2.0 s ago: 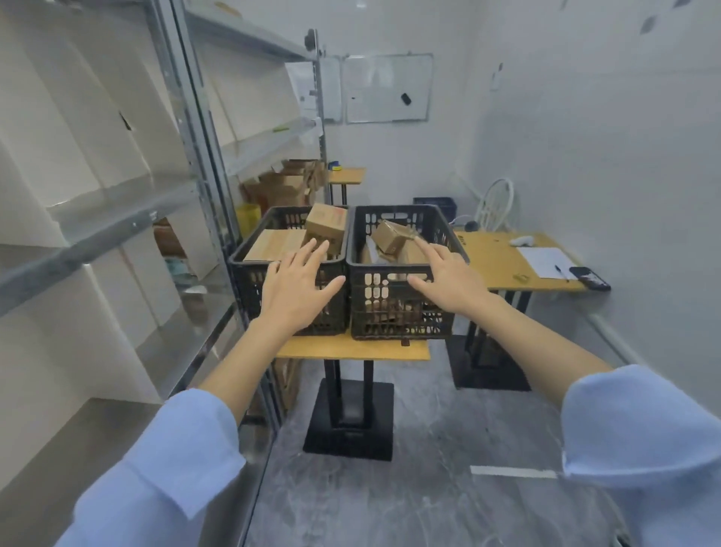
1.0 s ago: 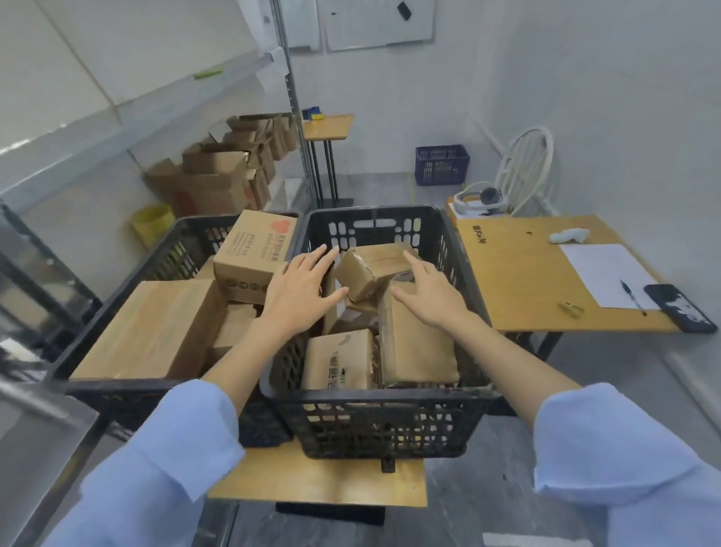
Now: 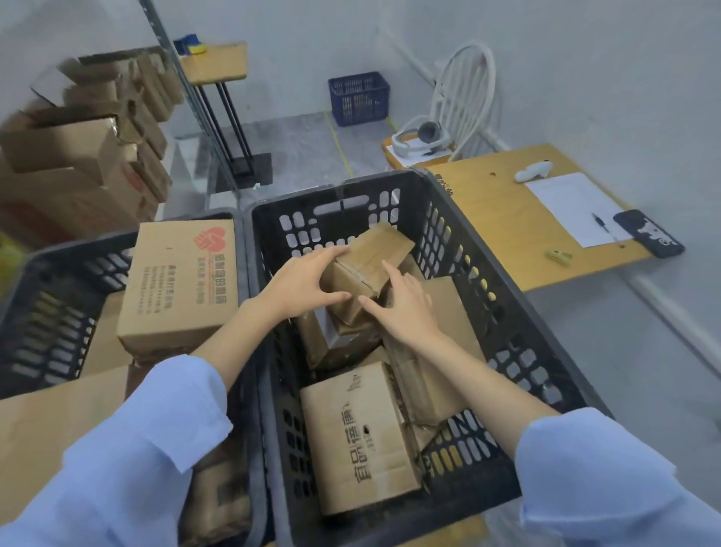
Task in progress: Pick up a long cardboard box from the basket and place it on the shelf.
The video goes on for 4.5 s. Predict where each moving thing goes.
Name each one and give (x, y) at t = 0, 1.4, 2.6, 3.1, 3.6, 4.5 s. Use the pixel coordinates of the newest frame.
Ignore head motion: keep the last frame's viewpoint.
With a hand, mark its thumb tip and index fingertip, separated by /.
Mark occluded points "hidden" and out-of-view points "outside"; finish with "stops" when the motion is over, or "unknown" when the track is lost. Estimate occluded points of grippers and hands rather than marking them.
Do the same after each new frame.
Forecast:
long narrow cardboard box: (367, 268) (373, 268) outside hidden hidden hidden
left hand: (351, 294)/(347, 245) (410, 391)/(309, 302) outside unknown
right hand: (359, 292)/(385, 258) (426, 378)/(433, 256) outside/(216, 513) unknown

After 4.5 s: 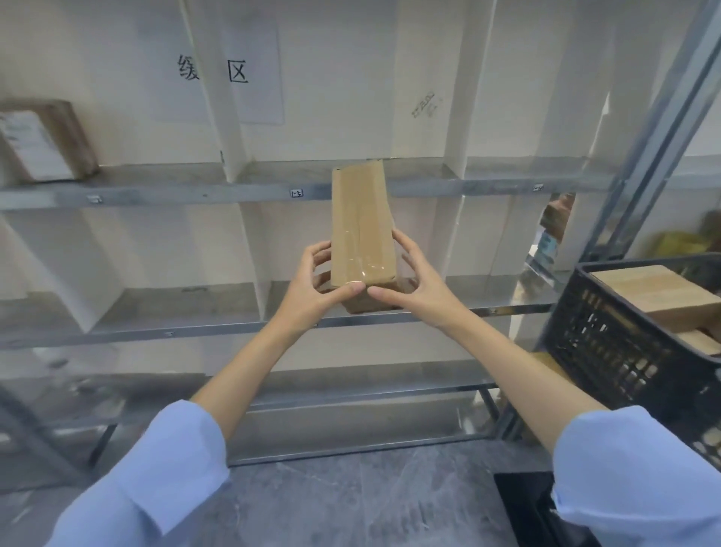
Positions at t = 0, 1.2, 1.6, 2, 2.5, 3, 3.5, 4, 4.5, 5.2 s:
long narrow cardboard box: (364, 235) (355, 217) (354, 223) (295, 250) (49, 281) outside outside outside outside outside
left hand: (366, 286)/(338, 245) (347, 306)/(315, 242) (333, 304)/(300, 238) (279, 311)/(239, 253) (81, 343)/(20, 288) outside outside outside outside outside
right hand: (367, 288)/(389, 230) (352, 284)/(375, 212) (344, 282)/(359, 222) (294, 286)/(298, 233) (100, 321)/(118, 259) outside outside outside outside outside/(8, 285)

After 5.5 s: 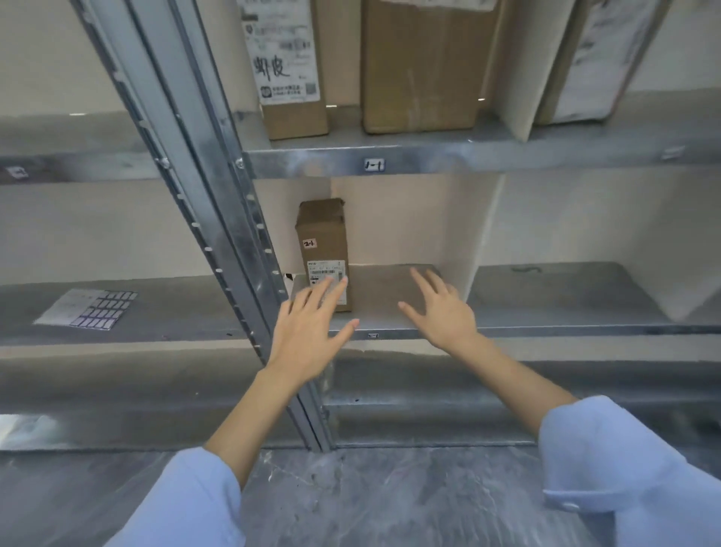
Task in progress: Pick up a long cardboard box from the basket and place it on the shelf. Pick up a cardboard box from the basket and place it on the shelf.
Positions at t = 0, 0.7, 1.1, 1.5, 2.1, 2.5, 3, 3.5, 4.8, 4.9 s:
left hand: (355, 316)/(342, 276) outside outside outside unknown
right hand: (401, 299)/(414, 266) outside outside unknown

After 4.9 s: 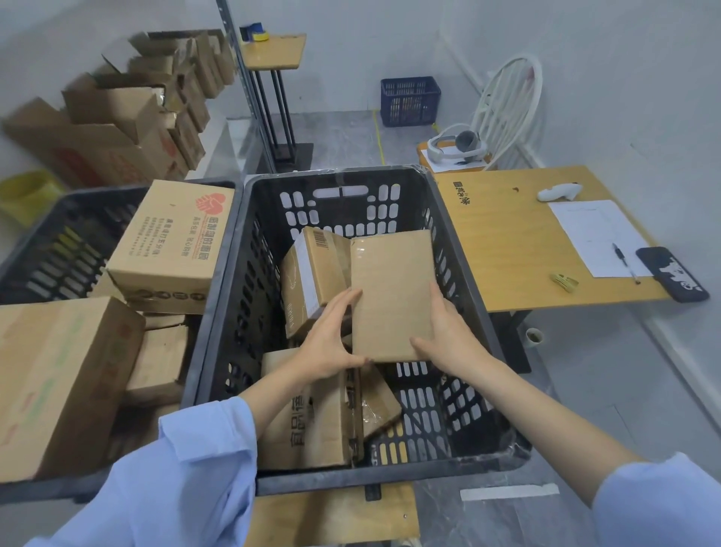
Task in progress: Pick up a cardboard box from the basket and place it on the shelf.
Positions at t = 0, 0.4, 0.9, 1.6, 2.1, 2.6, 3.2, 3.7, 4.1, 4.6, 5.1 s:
wide flat cardboard box with shipping label: (392, 295) (368, 245) (334, 228) (346, 294) (362, 428) outside hidden hidden hidden hidden hidden
left hand: (374, 359)/(358, 290) (348, 313)/(317, 231) (320, 286)/(267, 198) (313, 338)/(232, 261) (325, 480)/(213, 409) outside unknown
right hand: (411, 338)/(430, 272) (396, 290)/(425, 228) (370, 257)/(402, 200) (388, 290)/(410, 216) (405, 402)/(410, 291) outside/(221, 431) unknown

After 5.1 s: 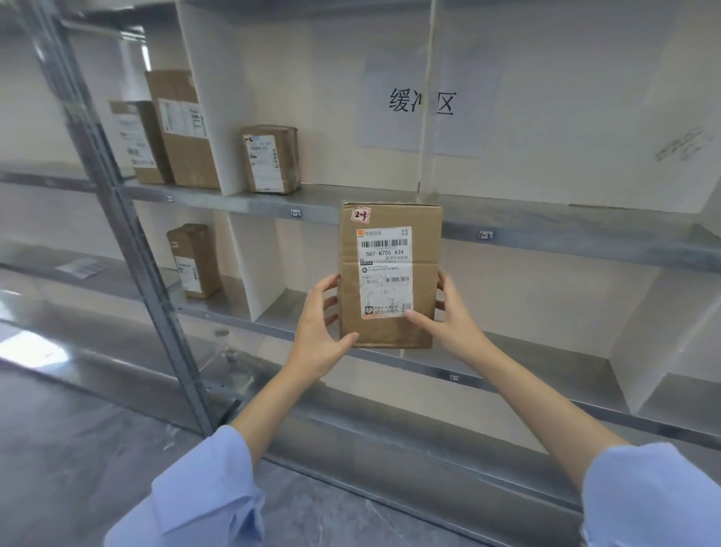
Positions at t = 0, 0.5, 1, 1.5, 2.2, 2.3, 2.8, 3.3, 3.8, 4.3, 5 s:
wide flat cardboard box with shipping label: (390, 275) (330, 277) (312, 279) (302, 275) (299, 278) (299, 278) (295, 277) (295, 277) hidden hidden hidden
left hand: (361, 336)/(340, 277) (310, 325)/(290, 276) (288, 315)/(278, 282) (266, 305)/(264, 284) (261, 305)/(263, 289) (261, 306)/(263, 290) (306, 295)/(311, 284) (428, 338)/(441, 320) outside outside unknown
right hand: (402, 309)/(427, 264) (346, 308)/(363, 266) (326, 307)/(343, 273) (308, 299)/(329, 276) (298, 302)/(321, 283) (300, 304)/(321, 284) (332, 303)/(350, 290) (447, 347)/(472, 328) outside unknown

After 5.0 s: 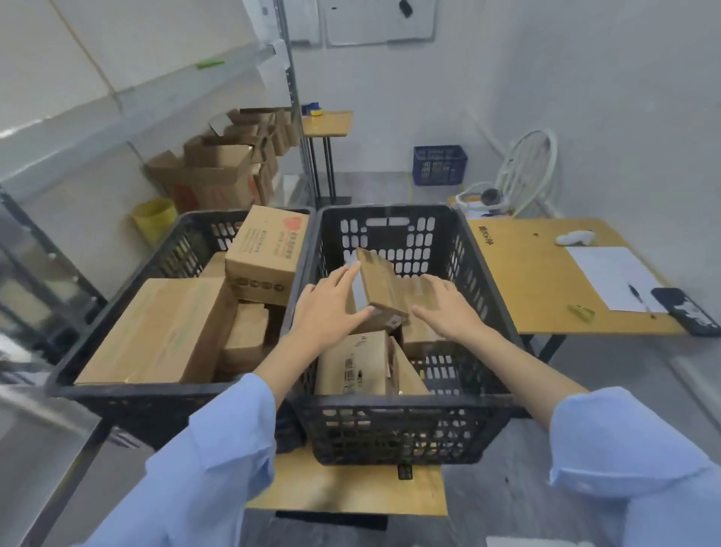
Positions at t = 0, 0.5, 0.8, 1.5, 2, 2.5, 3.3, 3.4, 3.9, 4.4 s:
taped cardboard box with printed barcode: (375, 290) (375, 290) (374, 285) (380, 270) (392, 228) (384, 207) (386, 267) (379, 268) (345, 291) (247, 323)
left hand: (374, 303)/(356, 258) (386, 298)/(366, 259) (386, 309)/(369, 267) (388, 294)/(365, 256) (389, 266)/(363, 213) (384, 259)/(348, 193) (399, 307)/(331, 239) (395, 314)/(336, 253) (358, 340)/(291, 278) (268, 410)/(164, 348)
right hand: (410, 306)/(424, 274) (396, 306)/(408, 275) (387, 318)/(403, 284) (389, 305)/(402, 270) (400, 267)/(420, 222) (392, 266)/(425, 195) (420, 292)/(428, 214) (420, 295)/(424, 223) (394, 307)/(389, 232) (318, 370)/(312, 297)

